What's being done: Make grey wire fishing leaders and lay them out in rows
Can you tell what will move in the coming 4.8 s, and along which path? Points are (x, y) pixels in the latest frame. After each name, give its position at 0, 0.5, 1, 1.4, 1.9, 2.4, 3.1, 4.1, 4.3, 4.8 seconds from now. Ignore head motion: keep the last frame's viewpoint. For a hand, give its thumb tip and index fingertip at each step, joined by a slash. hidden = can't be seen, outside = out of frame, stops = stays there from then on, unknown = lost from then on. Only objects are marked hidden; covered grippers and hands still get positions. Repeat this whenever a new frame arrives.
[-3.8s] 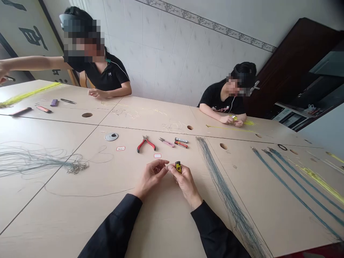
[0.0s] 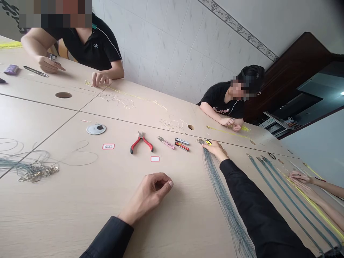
yellow and black lighter: (209, 143) (198, 143) (173, 170) stops
left hand: (172, 182)/(169, 192) (172, 182)/(170, 191) (162, 172)/(164, 178) (71, 184)/(78, 178) (44, 180)/(50, 176) (45, 174)/(52, 176) (47, 175)/(50, 175) (40, 171)/(41, 175) (36, 172)/(38, 176) (32, 177)/(34, 176)
right hand: (203, 145)/(206, 147) (194, 141)/(195, 147) (166, 169)/(170, 175) (165, 171)/(168, 177) (168, 171)/(171, 178) stops

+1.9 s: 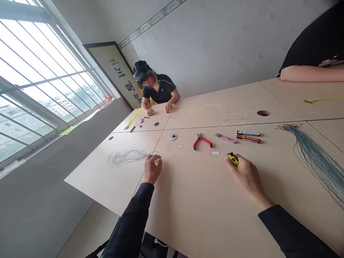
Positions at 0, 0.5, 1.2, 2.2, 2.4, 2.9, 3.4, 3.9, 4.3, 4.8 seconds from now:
left hand: (160, 160)/(161, 159) (160, 158)/(162, 159) (160, 158)/(161, 159) (158, 156)/(159, 158) (157, 157)/(158, 159) (157, 158)/(157, 159) (157, 158)/(157, 158) (160, 159)/(160, 159) (162, 157)/(162, 159) (160, 151)/(159, 153)

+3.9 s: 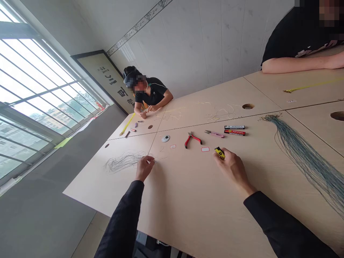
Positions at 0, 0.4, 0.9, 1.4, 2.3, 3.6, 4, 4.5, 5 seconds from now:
yellow and black lighter: (219, 153) (219, 153) (219, 153) (220, 153) (220, 154) (221, 155) (221, 154) (211, 167) (210, 167)
grey wire leader: hidden hidden hidden (143, 158) (121, 160) hidden (121, 187) (151, 176) (157, 173)
left hand: (154, 161)/(154, 161) (155, 159)/(156, 161) (153, 154)/(152, 156) (147, 147)/(147, 148) (79, 106)/(82, 108) (107, 124)/(112, 129) (138, 142)/(139, 146) (195, 165)/(194, 169) (189, 170)/(190, 168)
right hand: (216, 154)/(221, 160) (216, 154)/(221, 160) (216, 154)/(221, 159) (216, 154)/(221, 160) (216, 154)/(220, 159) (217, 155)/(222, 161) (216, 154)/(222, 160) (201, 170)/(200, 166) (204, 168)/(206, 170)

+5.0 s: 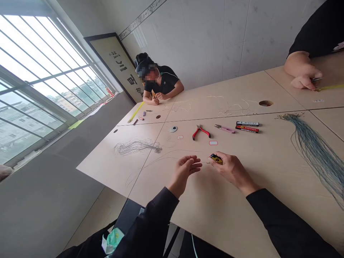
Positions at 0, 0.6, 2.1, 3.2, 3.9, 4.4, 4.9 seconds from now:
yellow and black lighter: (217, 159) (221, 155) (243, 149) (244, 149) (242, 149) (248, 147) (268, 145)
grey wire leader: (164, 159) (176, 155) (169, 155) (166, 162) (171, 164) (173, 164) (175, 165)
left hand: (195, 159)/(197, 158) (144, 171)/(144, 167) (133, 175)/(135, 173) (125, 179)/(130, 177) (148, 164)/(151, 159) (155, 168)/(157, 168) (130, 168)/(130, 164)
right hand: (210, 159)/(211, 162) (215, 155)/(219, 159) (231, 145)/(233, 151) (232, 146)/(235, 151) (230, 146)/(235, 153) (235, 144)/(238, 149) (251, 140)/(253, 146)

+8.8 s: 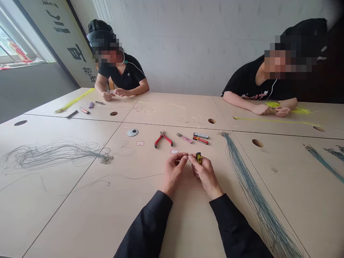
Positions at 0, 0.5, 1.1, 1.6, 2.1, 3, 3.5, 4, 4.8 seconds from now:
yellow and black lighter: (199, 158) (199, 157) (199, 159) (199, 159) (199, 159) (193, 163) (194, 161) (191, 164) (192, 164)
left hand: (187, 156)/(188, 155) (189, 156)/(189, 157) (188, 159)/(189, 161) (188, 160)/(190, 162) (188, 160)/(189, 163) (188, 161)/(189, 164) (185, 163)/(186, 165) (185, 162)/(186, 164) (187, 160)/(188, 164)
right hand: (189, 156)/(189, 161) (190, 157)/(190, 162) (190, 157)/(191, 162) (190, 157)/(193, 164) (190, 157)/(195, 165) (193, 155)/(198, 168) stops

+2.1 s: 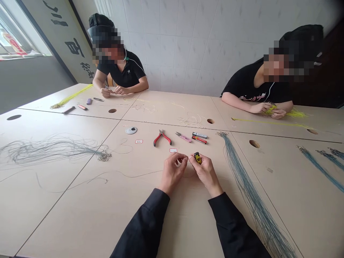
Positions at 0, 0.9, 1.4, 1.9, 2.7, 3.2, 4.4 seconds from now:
yellow and black lighter: (198, 158) (191, 162) (192, 160) (190, 163) (191, 163) (190, 162) (197, 158)

